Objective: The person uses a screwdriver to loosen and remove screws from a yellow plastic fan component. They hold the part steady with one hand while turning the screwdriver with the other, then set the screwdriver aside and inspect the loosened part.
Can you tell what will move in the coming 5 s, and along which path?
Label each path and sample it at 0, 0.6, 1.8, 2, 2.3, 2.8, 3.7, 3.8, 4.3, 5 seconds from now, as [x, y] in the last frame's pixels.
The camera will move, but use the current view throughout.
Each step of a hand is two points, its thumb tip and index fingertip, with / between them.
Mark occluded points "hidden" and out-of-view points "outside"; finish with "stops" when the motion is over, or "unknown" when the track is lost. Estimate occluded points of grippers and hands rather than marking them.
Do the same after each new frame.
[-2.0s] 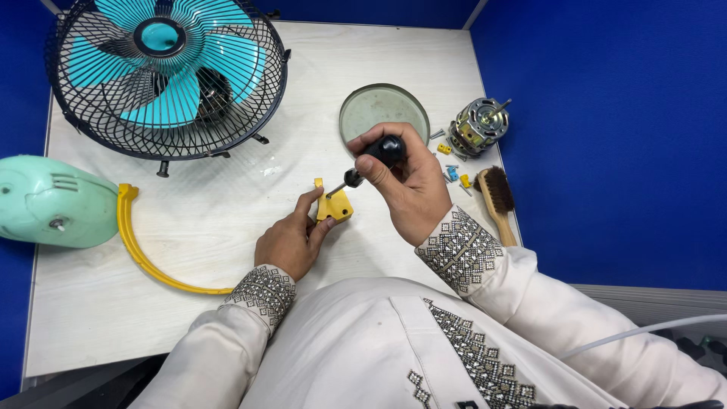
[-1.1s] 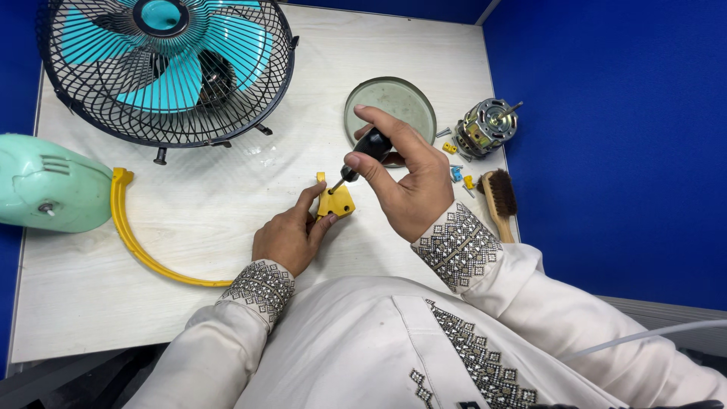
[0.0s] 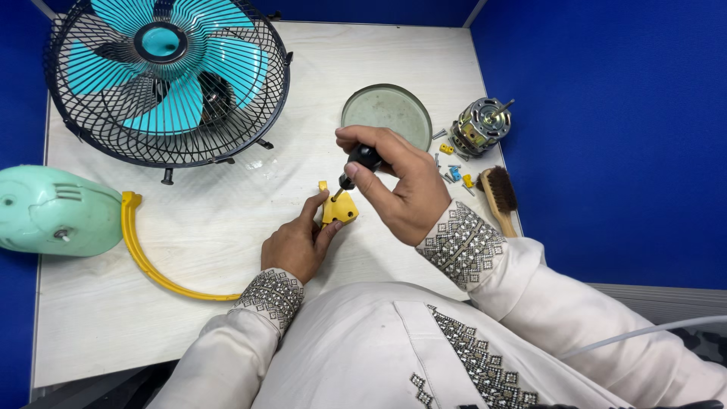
black-handled screwdriver: [356, 168] [346, 171] [343, 166] [340, 170] [342, 165] [348, 168] [350, 165] [352, 164] [355, 163] [349, 165]
right hand: [350, 170]/[340, 132] [341, 181]/[326, 141] [340, 165]/[329, 131] [326, 183]/[321, 147] [343, 166]/[326, 130] [349, 164]/[333, 133] [356, 163]/[339, 129] [341, 167]/[339, 130] [350, 162]/[344, 130] [355, 164]/[336, 135]

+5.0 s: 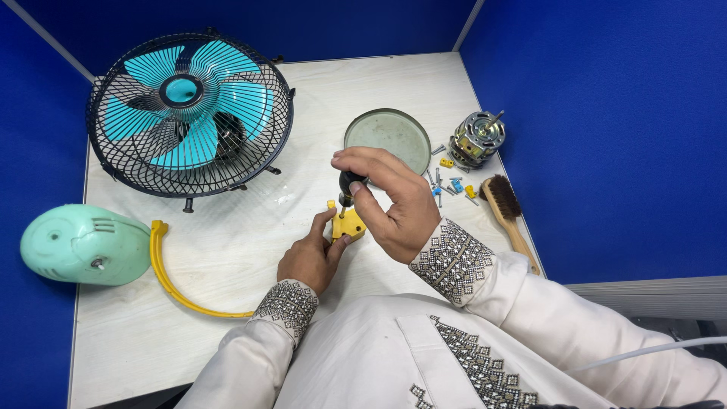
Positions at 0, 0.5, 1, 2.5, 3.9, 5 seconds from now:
right hand: [355, 186]/[335, 162] [343, 190]/[338, 159] [343, 190]/[339, 157] [360, 178]/[343, 148] [351, 182]/[345, 158] [348, 186]/[340, 155]

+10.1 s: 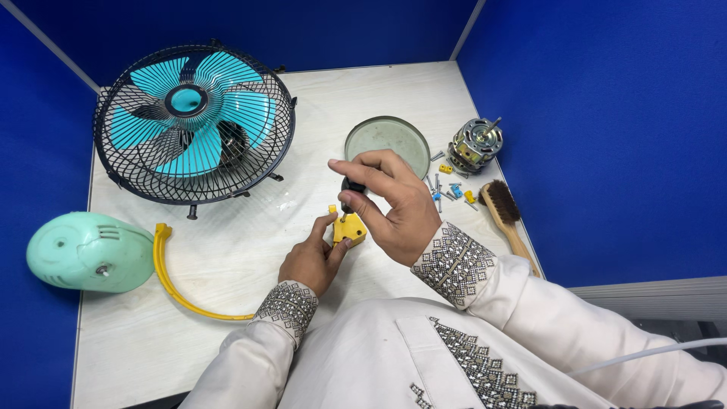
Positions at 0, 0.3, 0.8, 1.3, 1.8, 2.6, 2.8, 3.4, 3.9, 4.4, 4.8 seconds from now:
right hand: [345, 198]/[333, 164] [341, 205]/[333, 172] [345, 202]/[332, 164] [350, 200]/[333, 162] [345, 199]/[343, 163] [361, 190]/[353, 153] [351, 201]/[343, 168] [349, 189]/[341, 153] [364, 181]/[343, 146] [353, 183]/[344, 150] [368, 181]/[350, 137]

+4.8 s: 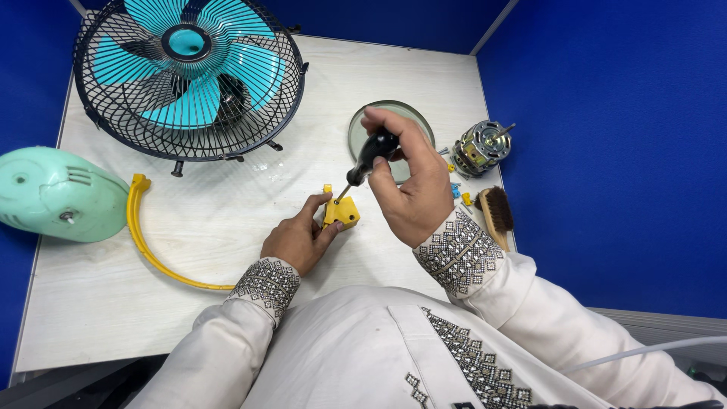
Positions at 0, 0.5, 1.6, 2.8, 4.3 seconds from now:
black-handled screwdriver: [366, 161] [359, 165] [363, 167] [353, 165] [344, 171]
right hand: [378, 160]/[369, 110] [357, 170]/[351, 131] [372, 167]/[356, 129] [347, 162]/[346, 127] [348, 166]/[334, 132]

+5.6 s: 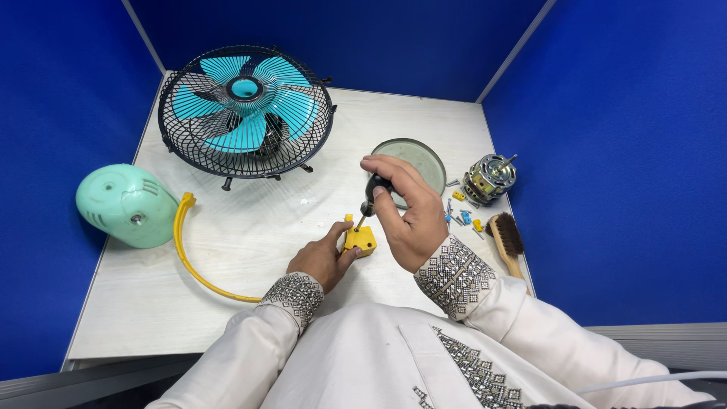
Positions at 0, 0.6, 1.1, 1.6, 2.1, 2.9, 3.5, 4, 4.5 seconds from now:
black-handled screwdriver: [371, 198] [373, 196] [374, 194] [375, 195] [384, 191] [383, 191] [389, 188] stops
right hand: [377, 189]/[365, 163] [376, 191]/[369, 164] [381, 188]/[368, 161] [365, 194]/[367, 167] [393, 183]/[383, 156] [387, 186]/[380, 158] [390, 182]/[391, 147] [403, 182]/[391, 152] [388, 184]/[394, 152]

